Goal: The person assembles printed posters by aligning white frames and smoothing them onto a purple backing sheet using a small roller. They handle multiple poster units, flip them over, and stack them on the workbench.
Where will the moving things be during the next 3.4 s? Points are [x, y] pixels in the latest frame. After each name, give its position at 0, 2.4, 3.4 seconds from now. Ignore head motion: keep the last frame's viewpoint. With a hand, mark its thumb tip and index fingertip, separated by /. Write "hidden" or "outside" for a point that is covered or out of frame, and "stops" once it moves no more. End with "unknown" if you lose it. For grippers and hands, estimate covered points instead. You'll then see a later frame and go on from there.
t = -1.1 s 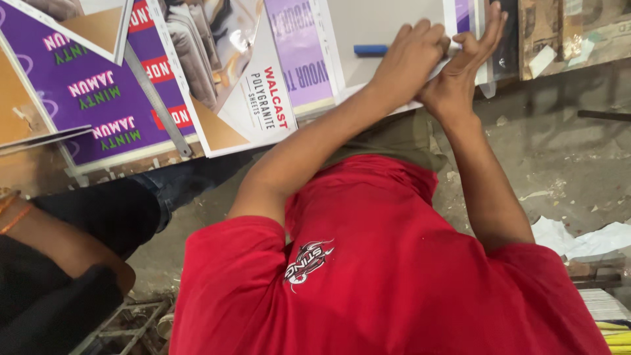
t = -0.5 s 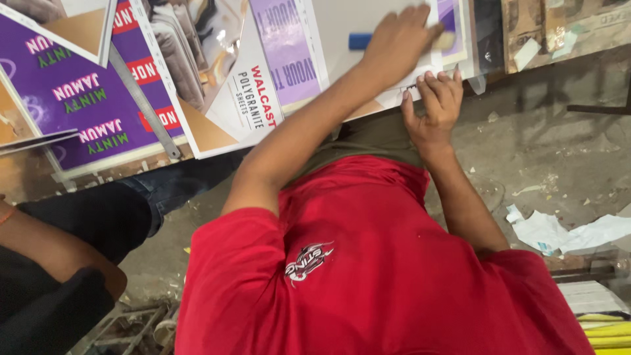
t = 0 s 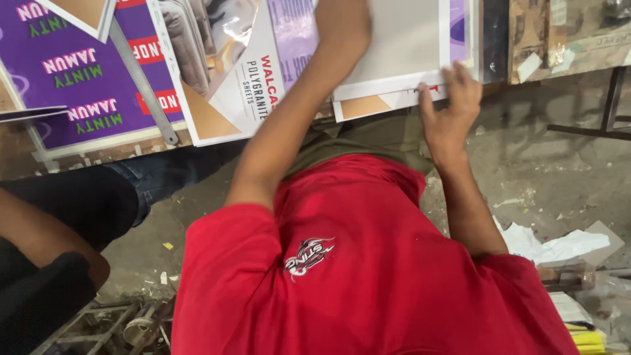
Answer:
blue-handled smoothing tool: hidden outside [124, 27]
white-framed grey two-panel poster board: [385, 35] outside outside
right hand: [424, 89]/[443, 71] outside outside

